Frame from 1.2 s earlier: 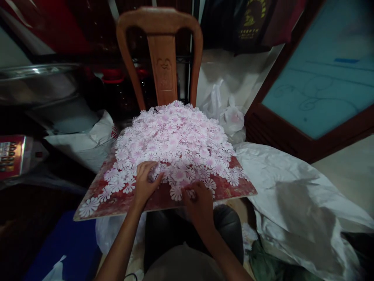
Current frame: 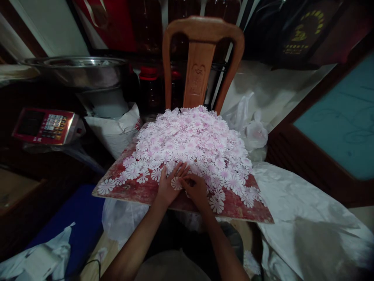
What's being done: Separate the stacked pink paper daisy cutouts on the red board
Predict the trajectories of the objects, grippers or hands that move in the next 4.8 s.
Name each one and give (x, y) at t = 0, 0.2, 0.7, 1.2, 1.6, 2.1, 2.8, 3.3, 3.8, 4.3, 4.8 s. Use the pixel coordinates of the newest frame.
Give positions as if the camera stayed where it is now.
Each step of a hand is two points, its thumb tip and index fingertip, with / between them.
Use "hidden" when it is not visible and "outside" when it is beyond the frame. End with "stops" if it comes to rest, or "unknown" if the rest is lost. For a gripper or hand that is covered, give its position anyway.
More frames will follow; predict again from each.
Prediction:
small stack of pink paper daisy cutouts: (176, 183) (175, 181) (175, 181) (179, 187) (175, 179) (172, 178) (179, 173) (180, 175) (179, 173) (186, 172) (185, 172)
left hand: (166, 166)/(181, 162) (165, 165)/(181, 162) (159, 165)/(177, 160) (157, 167)/(176, 159) (158, 166)/(178, 160) (150, 168)/(174, 159) (150, 168)/(174, 159) (154, 166)/(175, 158) (160, 165)/(176, 159) (184, 173)/(183, 166) (184, 173)/(181, 165)
right hand: (181, 178)/(181, 180) (183, 177)/(182, 180) (187, 175)/(181, 174) (186, 177)/(183, 178) (179, 174)/(179, 176) (186, 171)/(179, 172) (189, 172)/(187, 179) (179, 179)/(182, 171) (181, 177)/(181, 176) (189, 172)/(187, 176) (188, 173)/(186, 174)

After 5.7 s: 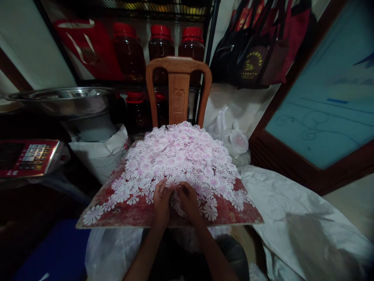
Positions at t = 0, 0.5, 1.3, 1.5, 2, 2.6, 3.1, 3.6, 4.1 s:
left hand: (173, 187)/(166, 180) (173, 186)/(169, 184) (171, 187)/(167, 188) (170, 187)/(166, 187) (170, 186)/(167, 184) (165, 185)/(163, 179) (171, 186)/(166, 180) (173, 187)/(169, 182) (176, 187)/(172, 185)
right hand: (178, 187)/(177, 187) (180, 186)/(178, 186) (176, 188)/(177, 179) (176, 188)/(177, 179) (181, 188)/(181, 180) (177, 191)/(173, 186) (176, 192)/(171, 189) (180, 188)/(183, 178) (181, 186)/(181, 185)

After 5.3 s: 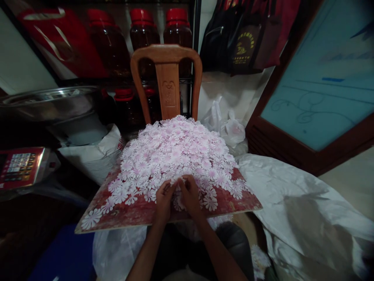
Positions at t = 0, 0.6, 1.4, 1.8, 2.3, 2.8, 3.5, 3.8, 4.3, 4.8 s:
left hand: (176, 185)/(174, 183) (173, 184)/(171, 184) (173, 183)/(172, 186) (173, 183)/(169, 189) (173, 183)/(170, 189) (174, 182)/(170, 189) (177, 183)/(173, 189) (177, 184)/(174, 190) (178, 186)/(175, 187) (177, 188)/(177, 187)
right hand: (181, 179)/(181, 180) (179, 181)/(179, 182) (179, 181)/(179, 181) (183, 179)/(182, 178) (186, 171)/(185, 171) (190, 176)/(188, 176) (196, 174)/(196, 174) (190, 179)/(192, 180) (184, 184)/(185, 183) (183, 185)/(185, 187)

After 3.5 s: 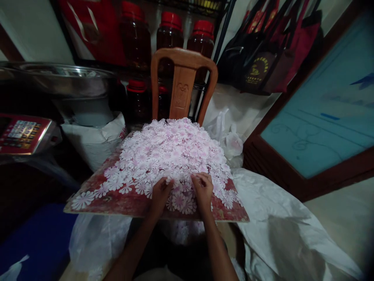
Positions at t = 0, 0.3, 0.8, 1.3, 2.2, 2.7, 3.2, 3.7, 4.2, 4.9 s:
right hand: (195, 177)/(194, 176) (188, 180)/(189, 181) (182, 183)/(182, 183) (180, 184)/(182, 187) (180, 185)/(179, 187) (180, 185)/(182, 184) (184, 184)/(182, 187) (184, 185)/(182, 189) (185, 184)/(183, 186) (182, 186)/(183, 184)

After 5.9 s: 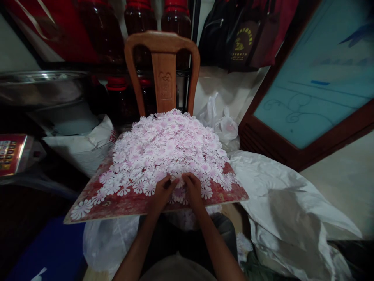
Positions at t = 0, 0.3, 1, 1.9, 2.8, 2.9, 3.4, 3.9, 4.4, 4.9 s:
left hand: (178, 180)/(175, 184) (179, 181)/(177, 182) (178, 179)/(174, 184) (177, 179)/(176, 180) (174, 178)/(172, 179) (172, 177)/(171, 178) (169, 176)/(169, 178) (170, 177)/(170, 179) (173, 178)/(171, 179) (175, 179)/(172, 180)
right hand: (184, 176)/(183, 180) (185, 177)/(186, 182) (184, 175)/(184, 174) (184, 176)/(184, 176) (186, 175)/(186, 177) (187, 175)/(187, 177) (187, 175)/(188, 175) (189, 174)/(191, 172) (180, 177)/(180, 178) (181, 178)/(183, 174)

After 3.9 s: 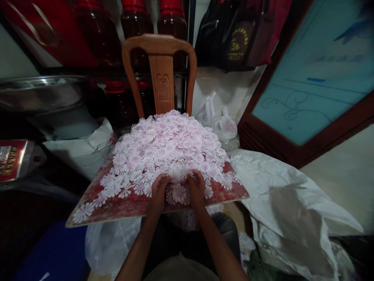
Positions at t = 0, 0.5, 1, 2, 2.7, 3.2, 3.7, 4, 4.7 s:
small stack of pink paper daisy cutouts: (176, 177) (175, 179) (176, 176) (176, 176) (169, 175) (171, 175) (176, 180) (177, 179) (173, 176)
right hand: (189, 174)/(191, 172) (180, 177)/(180, 178) (181, 178)/(183, 174) (183, 172)/(184, 170) (175, 184)/(169, 176) (176, 183)/(176, 172) (180, 178)/(180, 178) (182, 177)/(180, 179) (194, 170)/(191, 169)

